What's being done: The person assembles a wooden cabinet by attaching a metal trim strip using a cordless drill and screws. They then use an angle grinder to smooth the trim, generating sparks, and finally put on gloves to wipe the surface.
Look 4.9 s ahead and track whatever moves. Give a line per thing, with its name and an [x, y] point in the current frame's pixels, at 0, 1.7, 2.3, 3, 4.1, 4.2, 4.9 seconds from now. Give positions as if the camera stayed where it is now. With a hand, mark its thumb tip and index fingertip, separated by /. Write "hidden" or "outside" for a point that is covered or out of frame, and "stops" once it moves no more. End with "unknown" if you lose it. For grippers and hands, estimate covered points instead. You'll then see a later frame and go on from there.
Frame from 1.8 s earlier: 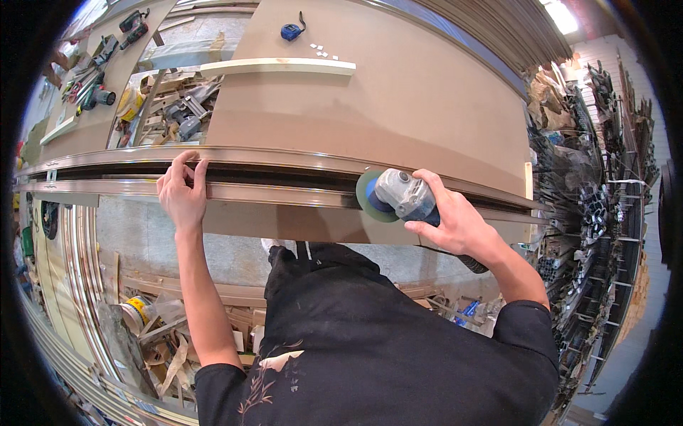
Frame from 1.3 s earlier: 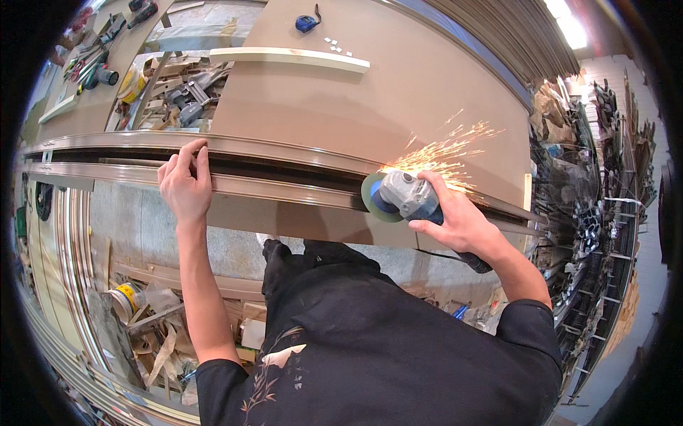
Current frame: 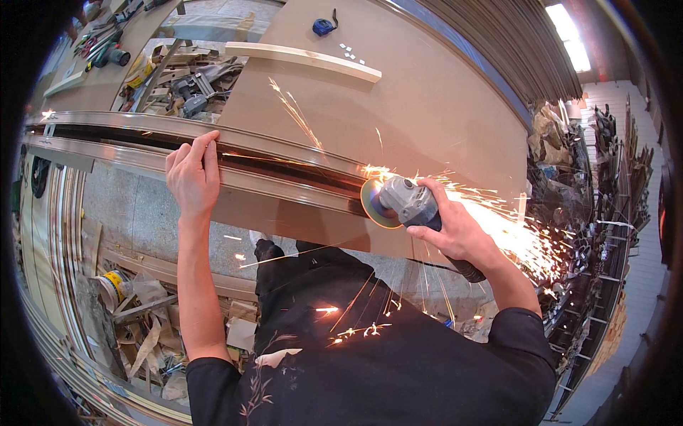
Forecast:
blue and silver corded angle grinder: [414, 206] [409, 245] [409, 244] [408, 243] [398, 212] [372, 199] [108, 120]
long bronze metal double-rail frame: [283, 170] [302, 170] [303, 169] [306, 170] [236, 121] stops
left hand: [212, 139]/[216, 132] [209, 137]/[212, 129] [206, 138]/[210, 130] [210, 138]/[215, 129] [166, 222]/[169, 215] [172, 247]/[178, 244] [72, 218]/[81, 212]
right hand: [412, 231]/[421, 182] [405, 270]/[418, 220] [405, 269]/[419, 219] [404, 269]/[416, 218] [386, 230]/[405, 174] [360, 213]/[381, 157] [99, 133]/[114, 86]

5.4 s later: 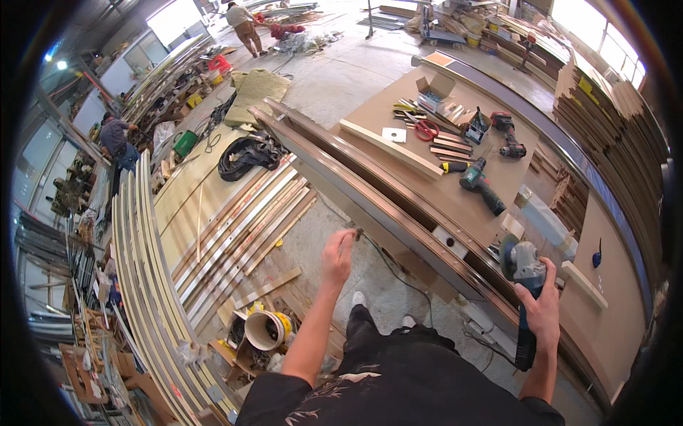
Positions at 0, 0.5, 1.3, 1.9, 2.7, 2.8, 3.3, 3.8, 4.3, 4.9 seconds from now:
blue and silver corded angle grinder: [528, 283] [518, 303] [491, 283] [485, 275] [485, 270] [485, 270] [485, 268] [478, 262] stops
long bronze metal double-rail frame: [470, 264] [454, 254] [453, 262] [448, 255] [446, 250] [446, 250] [447, 248] [443, 245] [443, 242] [440, 240]
left hand: [350, 236]/[353, 233] [380, 192]/[371, 192] [378, 180]/[357, 187] [378, 180]/[352, 193] stops
right hand: [521, 286]/[541, 258] [507, 311]/[537, 283] [477, 297]/[507, 269] [473, 292]/[500, 261] [474, 288]/[498, 256] [474, 288]/[497, 256] [473, 287]/[497, 253] [467, 280]/[491, 246] [465, 276]/[490, 247] [462, 277]/[486, 242]

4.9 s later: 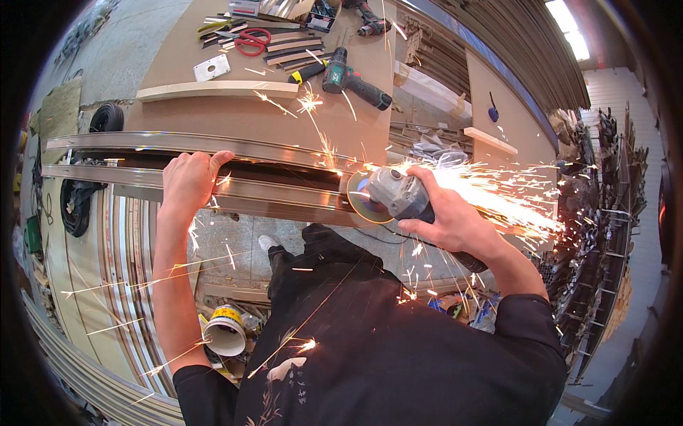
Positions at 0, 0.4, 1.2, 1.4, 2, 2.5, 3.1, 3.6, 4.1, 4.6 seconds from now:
blue and silver corded angle grinder: [406, 197] [406, 196] [394, 194] [390, 194] [382, 193] [420, 209] [426, 249] [420, 242] stops
long bronze metal double-rail frame: [341, 181] [341, 183] [330, 182] [327, 181] [320, 181] [348, 183] [363, 185] stops
left hand: [230, 151]/[207, 186] [230, 154]/[206, 183] [204, 147]/[184, 185] [205, 148]/[185, 182] [206, 148]/[186, 184] [204, 146]/[184, 176] [199, 142]/[177, 168] [198, 142]/[174, 169] [197, 144]/[174, 175] [199, 145]/[177, 176]
right hand: [403, 227]/[409, 172] [406, 226]/[410, 171] [393, 223]/[399, 167] [390, 225]/[397, 168] [384, 224]/[390, 166] [417, 242]/[428, 182] [420, 275]/[435, 225] [419, 267]/[430, 216] stops

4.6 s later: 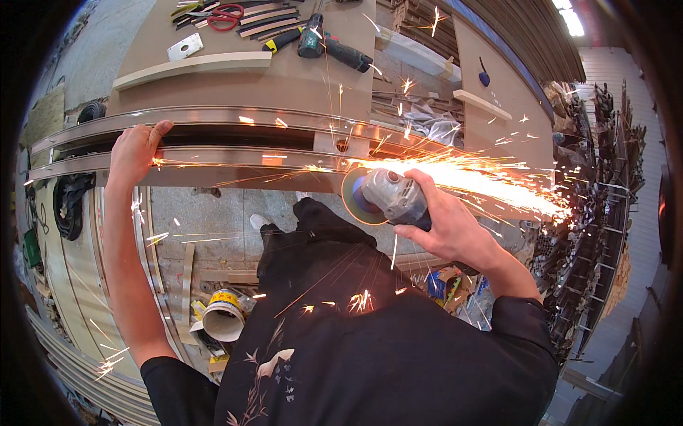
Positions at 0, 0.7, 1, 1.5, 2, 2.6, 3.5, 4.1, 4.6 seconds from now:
blue and silver corded angle grinder: [400, 200] [397, 199] [396, 199] [396, 199] [395, 199] [393, 199] [394, 198] [394, 193] [447, 187]
long bronze metal double-rail frame: [343, 147] [349, 146] [351, 145] [353, 146] [352, 145] [356, 147] [358, 144] stops
left hand: [170, 119]/[152, 154] [173, 115]/[154, 147] [175, 113]/[155, 150] [176, 114]/[155, 154] [177, 114]/[156, 153] [176, 114]/[157, 149] [184, 112]/[157, 152] [189, 113]/[164, 153] [95, 192]/[110, 179]
right hand: [400, 230]/[409, 173] [401, 231]/[406, 171] [400, 230]/[405, 169] [399, 231]/[405, 170] [399, 230]/[407, 168] [398, 232]/[401, 168] [397, 232]/[404, 165] [397, 229]/[400, 164] [428, 205]/[454, 147]

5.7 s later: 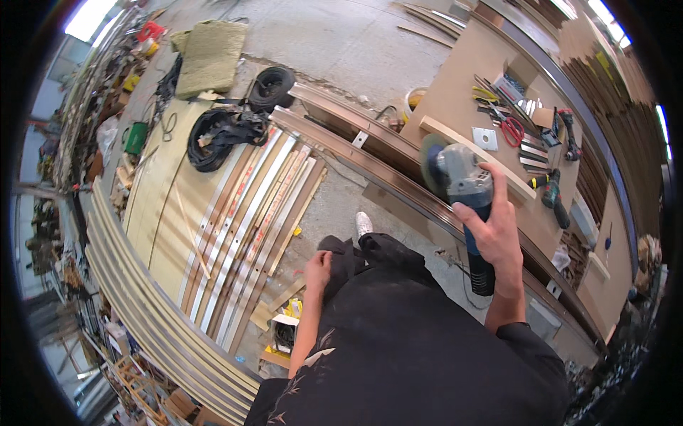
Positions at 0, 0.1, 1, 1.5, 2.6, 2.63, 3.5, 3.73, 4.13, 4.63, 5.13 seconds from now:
blue and silver corded angle grinder: [470, 200] [453, 193] [393, 235] [370, 210] [371, 195] [372, 195] [371, 190] [371, 196] [395, 177] [394, 167] [384, 162]
long bronze metal double-rail frame: [512, 247] [512, 247] [462, 210] [465, 213] [461, 200] [461, 200] [460, 206] [458, 204] [456, 203] [460, 199] [460, 196]
left hand: [330, 253]/[328, 255] [317, 246]/[319, 248] [302, 139]/[307, 141] [302, 139]/[302, 145] [302, 141]/[307, 141] [302, 141]/[308, 142] [307, 148]/[312, 144] [306, 149]/[310, 143] [302, 149]/[307, 143] stops
right hand: [457, 207]/[481, 167] [440, 206]/[466, 160] [372, 244]/[425, 208] [353, 235]/[392, 188] [356, 220]/[392, 174] [356, 220]/[392, 175] [353, 214]/[389, 168] [356, 223]/[392, 175] [382, 201]/[414, 155] [377, 189]/[412, 148] [367, 184]/[402, 143]

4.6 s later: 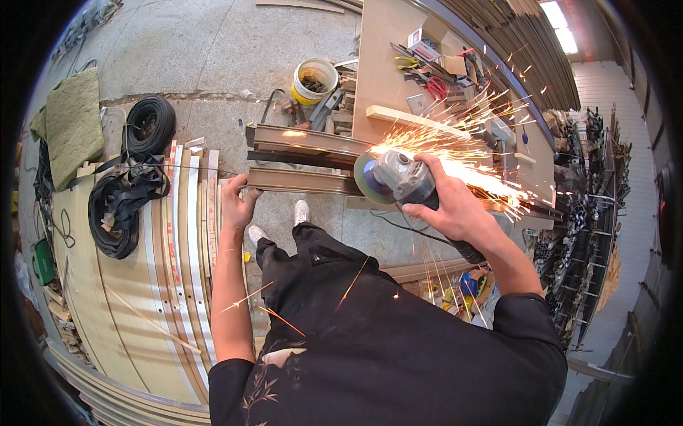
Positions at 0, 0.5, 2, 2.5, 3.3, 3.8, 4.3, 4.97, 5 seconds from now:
blue and silver corded angle grinder: [411, 182] [403, 182] [452, 124] [539, 62] [72, 145] [80, 241] [64, 277] [87, 279] [87, 276]
long bronze metal double-rail frame: [467, 187] [465, 185] [389, 214] [389, 214] [389, 214] hidden hidden hidden hidden
left hand: [264, 190]/[255, 180] [264, 192]/[257, 183] [275, 258]/[262, 257] unknown
right hand: [407, 209]/[418, 158] [401, 210]/[410, 157] [493, 82]/[476, 78] [567, 41]/[576, 45] unknown

